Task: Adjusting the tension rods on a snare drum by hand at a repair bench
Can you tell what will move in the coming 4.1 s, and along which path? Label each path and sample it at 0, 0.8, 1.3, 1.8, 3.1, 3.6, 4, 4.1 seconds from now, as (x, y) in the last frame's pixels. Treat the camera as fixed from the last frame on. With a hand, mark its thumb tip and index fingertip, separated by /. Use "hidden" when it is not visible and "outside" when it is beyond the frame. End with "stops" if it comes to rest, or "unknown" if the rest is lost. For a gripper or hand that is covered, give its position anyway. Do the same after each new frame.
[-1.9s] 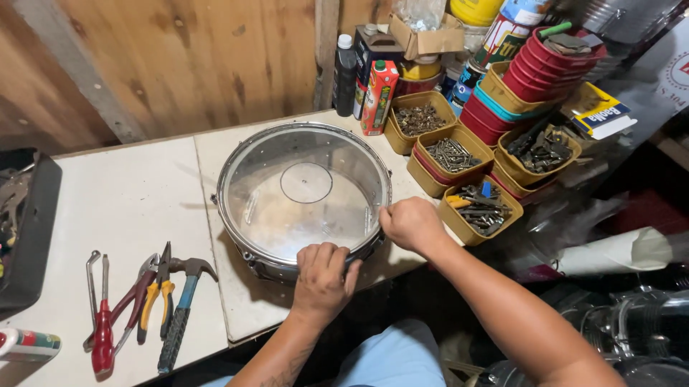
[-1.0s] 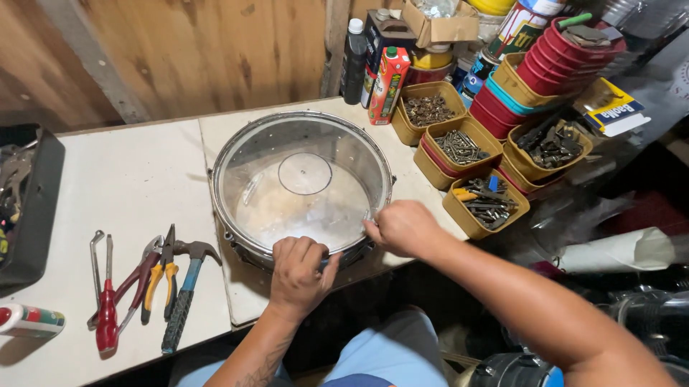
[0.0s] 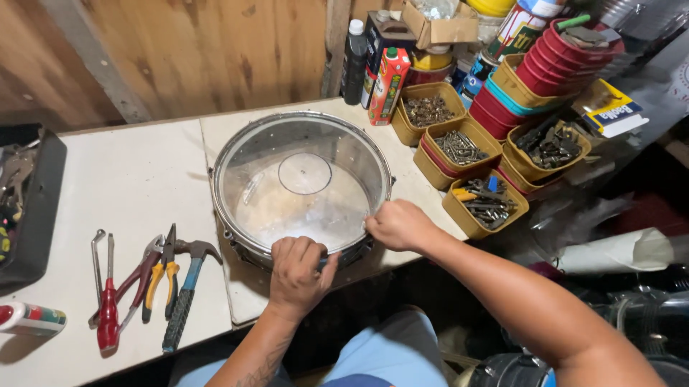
small metal drum key: (367, 224) (372, 228) (376, 222) (379, 221) (386, 222) (368, 227) (361, 233) hidden
left hand: (337, 253)/(323, 255) (336, 254)/(322, 255) (335, 251)/(320, 258) (337, 251)/(321, 261) (352, 242)/(342, 258) (341, 241)/(316, 251) (332, 231)/(312, 242) (345, 234)/(325, 243)
right hand: (365, 220)/(386, 232) (370, 237)/(386, 230) (392, 234)/(368, 213) (396, 240)/(373, 214) (408, 232)/(383, 220) (380, 247)/(373, 230) (374, 238)/(365, 231) (377, 235)/(366, 230)

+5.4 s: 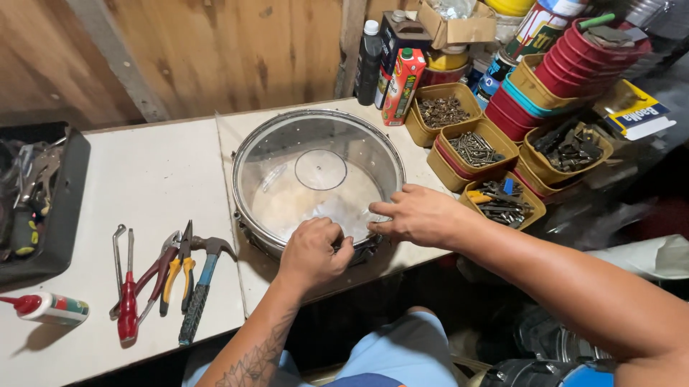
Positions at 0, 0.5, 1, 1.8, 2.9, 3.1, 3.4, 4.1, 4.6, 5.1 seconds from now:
small metal drum key: hidden (368, 235) (419, 187) (411, 184) (401, 212) (398, 219) (393, 224) (389, 220) hidden hidden
left hand: (351, 239)/(336, 246) (351, 240)/(336, 246) (374, 256)/(369, 235) (378, 261)/(372, 233) (324, 238)/(314, 246) (322, 238)/(310, 249) (317, 239)/(302, 248) stops
right hand: (389, 235)/(376, 229) (370, 239)/(387, 236) (420, 190)/(418, 181) (428, 186)/(407, 187) (389, 205)/(409, 223) (406, 232)/(397, 215) (395, 237)/(399, 223) (404, 241)/(387, 220) (379, 217)/(404, 234) (402, 231)/(385, 216)

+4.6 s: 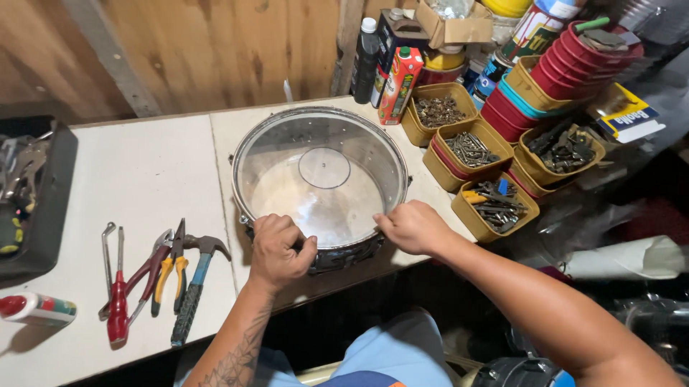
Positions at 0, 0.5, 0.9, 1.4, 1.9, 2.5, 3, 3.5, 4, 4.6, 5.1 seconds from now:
small metal drum key: hidden hidden hidden hidden hidden (384, 226) (428, 179) (416, 177) (404, 190) (395, 206) (405, 199)
left hand: (314, 237)/(298, 249) (312, 239)/(298, 250) (315, 238)/(299, 250) (313, 239)/(299, 250) (314, 239)/(297, 252) (313, 238)/(298, 249) (354, 258)/(345, 248) (377, 267)/(367, 236) (341, 259)/(335, 241) (323, 257)/(321, 251) (325, 257)/(321, 250)
right hand: (375, 218)/(400, 235) (398, 232)/(382, 217) (373, 229)/(402, 230) (400, 229)/(385, 221) (393, 233)/(396, 227) (380, 232)/(384, 226) (426, 178)/(423, 171) (415, 178)/(412, 171) (406, 192)/(399, 186) (392, 207)/(409, 204) (410, 200)/(405, 190)

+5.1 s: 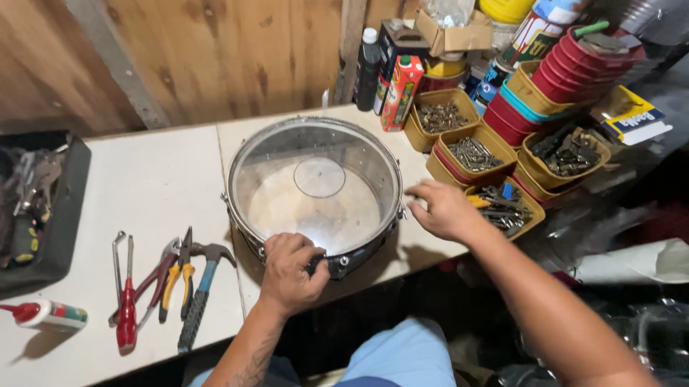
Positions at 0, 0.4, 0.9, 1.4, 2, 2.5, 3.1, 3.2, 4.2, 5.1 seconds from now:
small metal drum key: (407, 204) (401, 206) (403, 211) (402, 210) (404, 213) (405, 216) (401, 214) (401, 214) (387, 230) hidden
left hand: (327, 262)/(323, 255) (327, 264)/(323, 259) (327, 262)/(322, 258) (325, 262)/(320, 259) (326, 261)/(320, 259) (326, 261)/(319, 260) (327, 263)/(319, 261) (326, 263)/(318, 261) (291, 239)/(275, 250) (293, 230)/(273, 244)
right hand: (411, 205)/(406, 195) (394, 213)/(413, 212) (409, 225)/(398, 202) (399, 201)/(415, 220) (388, 208)/(410, 218) (412, 232)/(396, 207) (394, 204)/(411, 228) (403, 210)/(410, 216) (390, 238)/(387, 220) (372, 220)/(394, 240)

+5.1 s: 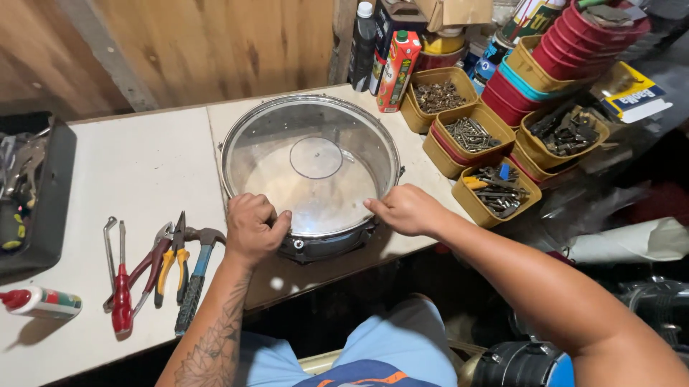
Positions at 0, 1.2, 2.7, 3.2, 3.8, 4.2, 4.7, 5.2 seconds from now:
snare drum with clear head: (310, 172) (311, 173) (310, 174) (313, 170) (301, 182) stops
small metal drum key: hidden (380, 214) (421, 168) (408, 168) (376, 224) (373, 226) stops
left hand: (289, 214)/(268, 229) (290, 214)/(269, 230) (361, 258)/(346, 219) (355, 255)/(345, 226) (280, 232)/(266, 245) (337, 255)/(323, 246) (334, 247)/(324, 246) (333, 248)/(323, 248)
right hand: (370, 203)/(392, 223) (380, 193)/(402, 203) (417, 171)/(417, 163) (410, 170)/(403, 164) (380, 236)/(370, 220) (388, 232)/(366, 219) (371, 205)/(402, 224) (387, 227)/(368, 219)

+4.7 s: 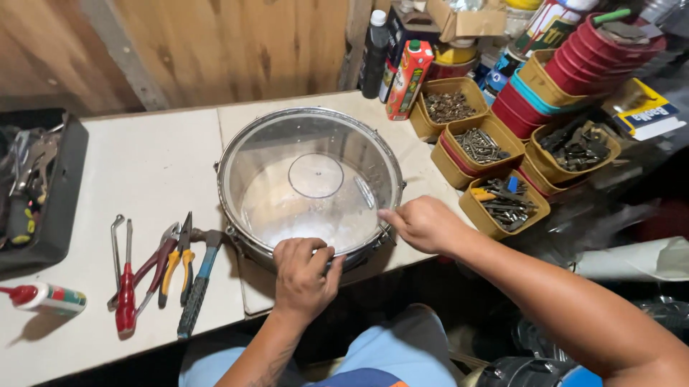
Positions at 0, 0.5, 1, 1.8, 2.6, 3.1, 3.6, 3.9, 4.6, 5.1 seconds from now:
snare drum with clear head: (309, 187) (309, 189) (308, 188) (320, 187) (326, 181) (326, 183) (324, 178) stops
small metal drum key: (379, 233) (378, 231) (399, 217) (429, 198) (405, 200) (413, 206) (401, 214) (393, 218) stops
left hand: (342, 254)/(332, 254) (341, 256)/(330, 256) (340, 256)/(331, 255) (353, 276)/(337, 251) (322, 247)/(311, 243) (373, 267)/(363, 238) (359, 256)/(348, 239) (338, 243)/(326, 239) stops
right hand: (380, 214)/(410, 234) (395, 236)/(376, 228) (371, 228)/(395, 243) (433, 200)/(427, 194) (420, 208)/(402, 211) (414, 216)/(408, 195) (396, 201)/(410, 225) (405, 232)/(390, 208) (385, 208)/(405, 227) (396, 230)/(387, 211)

